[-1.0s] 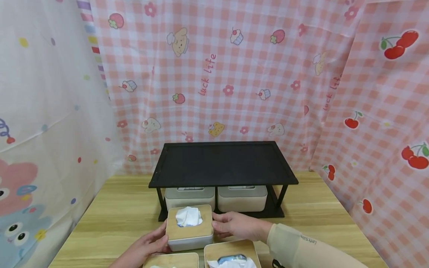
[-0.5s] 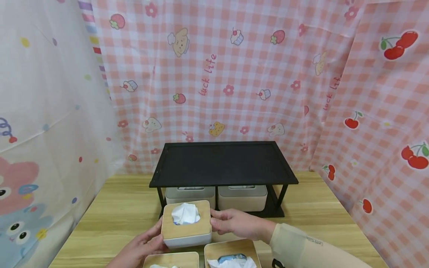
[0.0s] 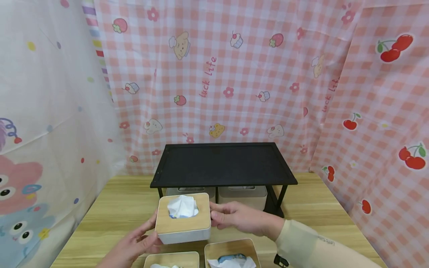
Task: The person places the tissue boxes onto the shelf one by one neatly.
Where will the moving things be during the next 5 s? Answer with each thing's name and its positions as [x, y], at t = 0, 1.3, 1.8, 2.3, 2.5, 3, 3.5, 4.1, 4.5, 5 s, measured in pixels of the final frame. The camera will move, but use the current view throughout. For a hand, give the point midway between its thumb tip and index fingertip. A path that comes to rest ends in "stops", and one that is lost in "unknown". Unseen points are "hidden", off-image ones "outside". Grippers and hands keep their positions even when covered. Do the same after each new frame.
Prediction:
white tissue box with wooden lid: [184, 217] [185, 171] [184, 169] [183, 168] [184, 166] [180, 162] stops
left hand: [162, 215] [168, 164] [166, 166] [165, 164] [164, 163] [162, 158] stops
right hand: [208, 205] [207, 161] [208, 162] [209, 162] [208, 162] [204, 162] [203, 164] [202, 165] [202, 165] [204, 169]

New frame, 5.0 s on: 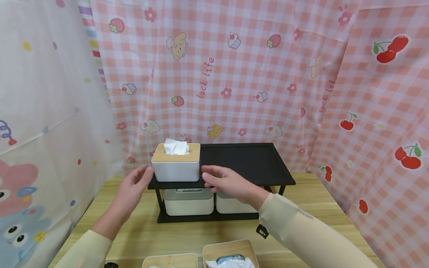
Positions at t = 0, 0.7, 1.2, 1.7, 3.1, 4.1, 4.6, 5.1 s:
white tissue box with wooden lid: [231, 258] [231, 258] [231, 258] [231, 258] [237, 245] [234, 236] [235, 230] [234, 217]
left hand: [152, 165] [145, 189] [160, 215] [182, 228] [212, 221] [219, 224] [215, 221] [211, 212]
right hand: [202, 170] [212, 190] [243, 216] [241, 239] [249, 234] [251, 242] [254, 234] [257, 223]

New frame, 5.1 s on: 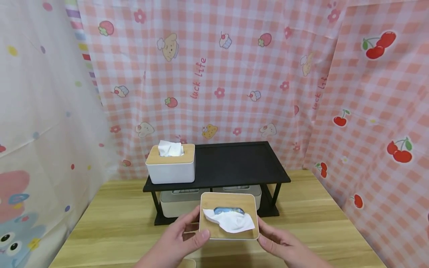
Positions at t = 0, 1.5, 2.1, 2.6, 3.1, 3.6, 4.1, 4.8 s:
white tissue box with wooden lid: [229, 217] [225, 176] [225, 174] [223, 171] [222, 169] [222, 169] [221, 168] [220, 164]
left hand: [206, 213] [208, 170] [205, 168] [203, 168] [204, 168] [203, 173] [202, 173] [194, 168]
right hand: [253, 221] [245, 180] [243, 178] [241, 174] stops

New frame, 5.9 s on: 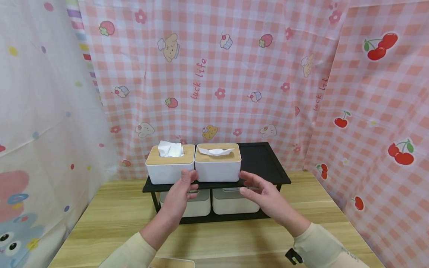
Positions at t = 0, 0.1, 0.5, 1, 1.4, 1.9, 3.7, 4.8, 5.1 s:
white tissue box with wooden lid: [172, 264] [172, 264] [172, 264] [172, 264] [172, 264] [172, 264] [202, 253] [223, 240] [223, 241]
left hand: [193, 169] [193, 169] [193, 169] [192, 171] [188, 175] [181, 178] [176, 248] [201, 245] [200, 244]
right hand: [238, 179] [237, 179] [237, 179] [238, 180] [237, 182] [239, 179] [227, 248] [245, 234] [246, 233]

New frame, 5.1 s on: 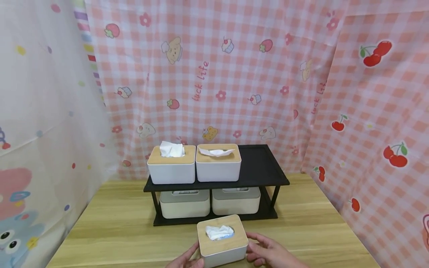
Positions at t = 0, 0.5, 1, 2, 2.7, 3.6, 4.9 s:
white tissue box with wooden lid: [223, 240] [222, 240] [224, 239] [227, 235] [237, 226] [263, 200] [270, 174]
left hand: [199, 244] [200, 243] [202, 242] [205, 238] [214, 230] [237, 205] [249, 177]
right hand: [245, 233] [244, 233] [245, 232] [248, 229] [259, 221] [285, 200] [287, 172]

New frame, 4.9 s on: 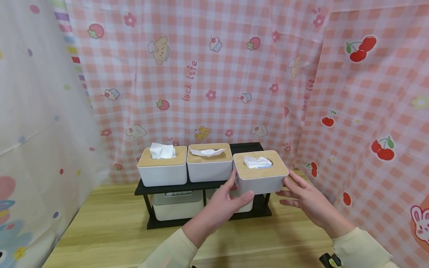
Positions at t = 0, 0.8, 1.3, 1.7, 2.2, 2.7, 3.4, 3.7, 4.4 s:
white tissue box with wooden lid: [260, 172] [257, 168] [258, 168] [256, 166] [256, 165] stops

